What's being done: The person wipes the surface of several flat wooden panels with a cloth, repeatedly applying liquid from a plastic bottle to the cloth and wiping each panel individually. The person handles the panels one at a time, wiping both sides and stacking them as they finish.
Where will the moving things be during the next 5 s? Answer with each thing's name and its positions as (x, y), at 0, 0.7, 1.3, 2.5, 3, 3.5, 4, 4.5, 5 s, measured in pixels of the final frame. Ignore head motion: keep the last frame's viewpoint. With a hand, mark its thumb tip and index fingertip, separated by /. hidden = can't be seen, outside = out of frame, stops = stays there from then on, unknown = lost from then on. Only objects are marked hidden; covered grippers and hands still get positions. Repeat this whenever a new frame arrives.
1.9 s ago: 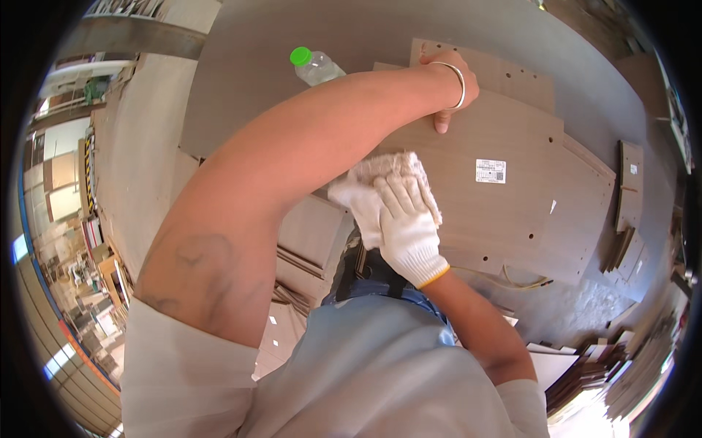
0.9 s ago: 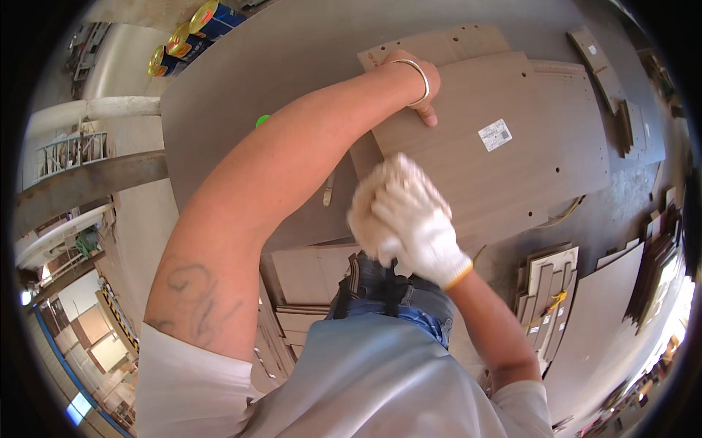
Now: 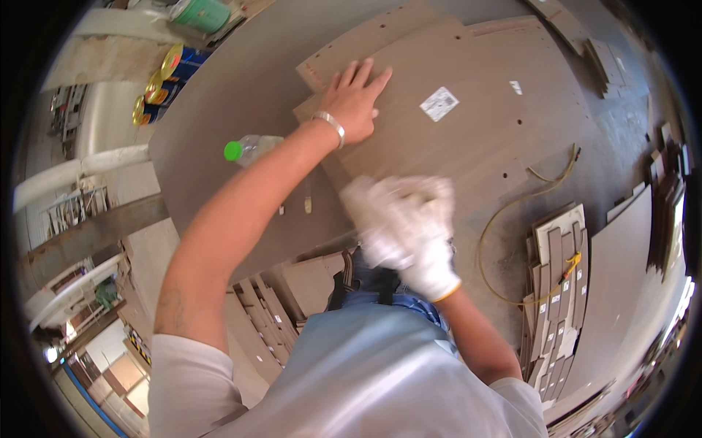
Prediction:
pale pink cloth: (395, 214) (515, 124) (414, 21) (553, 186) (567, 223) (470, 150) (404, 120) (357, 120) (339, 143)
clear plastic bottle with green cap: (254, 150) (254, 150) (254, 150) (254, 150) (254, 150) (269, 149) (255, 95) (210, 124) (265, 147)
brown wooden panel with white label: (422, 126) (422, 126) (422, 126) (442, 51) (428, 111) (415, 100) stops
left hand: (378, 109)/(380, 70) (382, 118)/(383, 82) (375, 124)/(372, 88) (320, 11)/outside (381, 111)/(372, 85) (283, 149)/(255, 143) (277, 97)/(282, 83) (234, 120)/(229, 113) (280, 146)/(263, 142)
right hand: (402, 240)/(396, 215) (511, 144)/(515, 117) (425, 31)/(418, 21) (564, 193)/(550, 177) (585, 238)/(573, 213) (501, 160)/(480, 137) (432, 112)/(403, 106) (388, 102)/(363, 101) (375, 126)/(353, 121)

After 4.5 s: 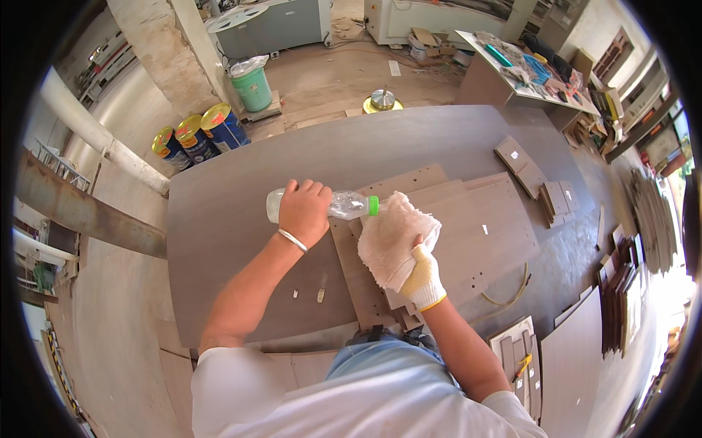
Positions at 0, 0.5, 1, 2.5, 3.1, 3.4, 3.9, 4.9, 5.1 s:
pale pink cloth: (396, 239) (379, 250) (515, 258) (430, 181) (441, 176) (440, 182) (463, 231) (347, 239) (364, 244)
clear plastic bottle with green cap: (322, 205) (302, 238) stops
left hand: (319, 209)/(323, 203) (308, 242)/(295, 234) (390, 278)/(387, 256) (437, 278)/(433, 254) (432, 283)/(428, 258) (433, 284)/(430, 258) (434, 283)/(430, 260) (441, 278)/(435, 253) (442, 277)/(435, 255)
right hand: (422, 231)/(399, 228) (408, 244)/(387, 239) (497, 276)/(508, 261) (426, 192)/(422, 187) (437, 188)/(435, 182) (429, 191)/(430, 184) (468, 248)/(465, 231) (356, 254)/(345, 243) (376, 249)/(368, 242)

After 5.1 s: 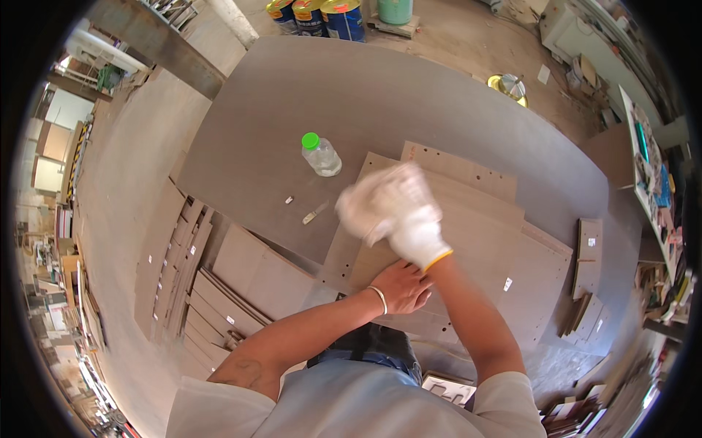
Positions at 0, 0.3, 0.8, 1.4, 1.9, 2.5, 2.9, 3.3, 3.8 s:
pale pink cloth: (378, 200) (408, 184) (412, 166) (379, 223) (454, 286) (450, 289) (449, 290) (482, 250) (360, 257)
left hand: (428, 295)/(441, 268) (433, 293)/(441, 274) (436, 293)/(449, 269) (435, 289)/(444, 266) (412, 209)/(421, 190) (404, 193)/(415, 178) (402, 192)/(413, 182) (346, 225)/(346, 215) (424, 312)/(437, 287)
right hand: (386, 214)/(384, 201) (408, 202)/(406, 180) (415, 179)/(414, 158) (382, 230)/(370, 214) (443, 306)/(461, 282) (433, 305)/(446, 291) (431, 307)/(446, 291) (475, 264)/(484, 251) (374, 281)/(354, 263)

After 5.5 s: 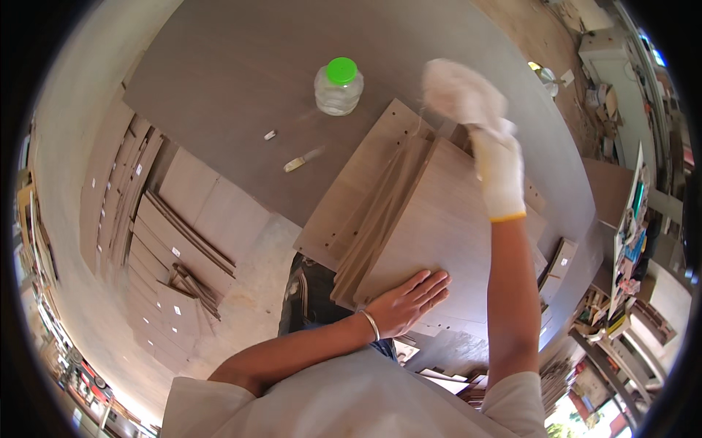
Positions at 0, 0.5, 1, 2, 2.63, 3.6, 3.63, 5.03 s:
pale pink cloth: (464, 96) (384, 255) (491, 266) (350, 259) (347, 290) (410, 301) (411, 296) (445, 341)
clear plastic bottle with green cap: (339, 88) (339, 88) (339, 88) (339, 88) (339, 88) (392, 152) (396, 161) (345, 92)
left hand: (424, 312)/(446, 289) (426, 305)/(442, 285) (422, 274)/(438, 255) (431, 230)/(462, 164) (442, 241)/(469, 179) (377, 141)/(391, 129) (384, 150)/(403, 147) (377, 135)/(386, 127)
right hand: (480, 141)/(475, 128) (396, 267)/(382, 237) (471, 291)/(476, 270) (326, 284)/(336, 257) (331, 311)/(343, 289) (421, 331)/(417, 292) (422, 325)/(415, 285) (418, 334)/(452, 332)

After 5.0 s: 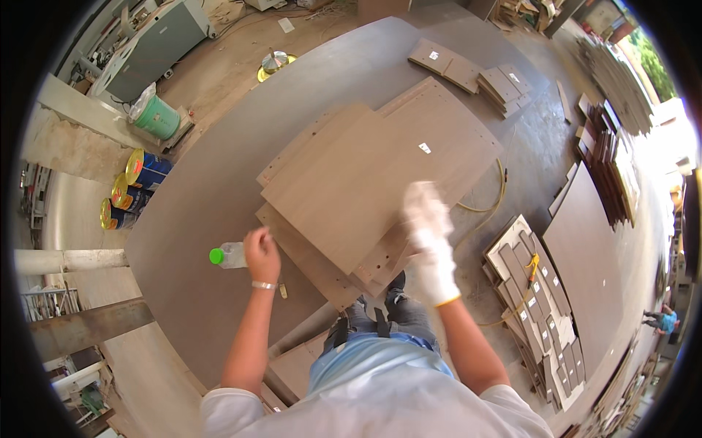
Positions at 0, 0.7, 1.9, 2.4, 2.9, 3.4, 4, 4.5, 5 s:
pale pink cloth: (426, 217) (407, 172) (385, 138) (422, 159) (410, 193) (428, 162) (336, 255) (356, 269) (415, 176)
left hand: (270, 237)/(267, 230) (314, 190)/(309, 165) (320, 194)/(316, 168) (326, 187)/(319, 160) (328, 182)/(320, 157) (344, 184)/(347, 158) stops
right hand: (414, 240)/(411, 211) (405, 190)/(407, 167) (387, 152)/(387, 134) (424, 180)/(433, 159) (411, 209)/(409, 188) (433, 180)/(434, 161) (342, 291)/(333, 259) (357, 303)/(348, 274) (427, 191)/(416, 172)

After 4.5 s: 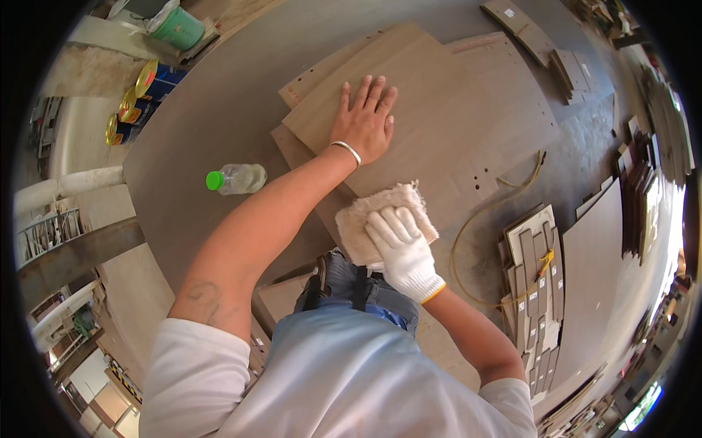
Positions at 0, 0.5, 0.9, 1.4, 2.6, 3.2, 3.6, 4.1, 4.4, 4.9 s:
pale pink cloth: (381, 221) (472, 132) (380, 217) (455, 75) (396, 48) (447, 99) (495, 211) (465, 211) (452, 229) (429, 259)
brown wooden panel with white label: (386, 115) (386, 115) (386, 115) (386, 115) (386, 115) (386, 115) (397, 169) (303, 278) (334, 358) (390, 383)
left hand: (385, 118)/(389, 88) (386, 116)/(391, 88) (380, 119)/(387, 89) (372, 122)/(378, 92) (427, 214)/(411, 167) (420, 208)/(398, 167) (426, 211)/(422, 177) (323, 333)/(307, 332) (354, 354)/(357, 354) (400, 372)/(400, 370)
right hand: (373, 261)/(371, 225) (481, 153)/(476, 128) (396, 242)/(385, 212) (451, 81)/(454, 65) (406, 62)/(403, 47) (450, 120)/(445, 107) (507, 213)/(501, 199) (474, 211)/(466, 204) (458, 219)/(456, 209) (439, 259)/(433, 251)

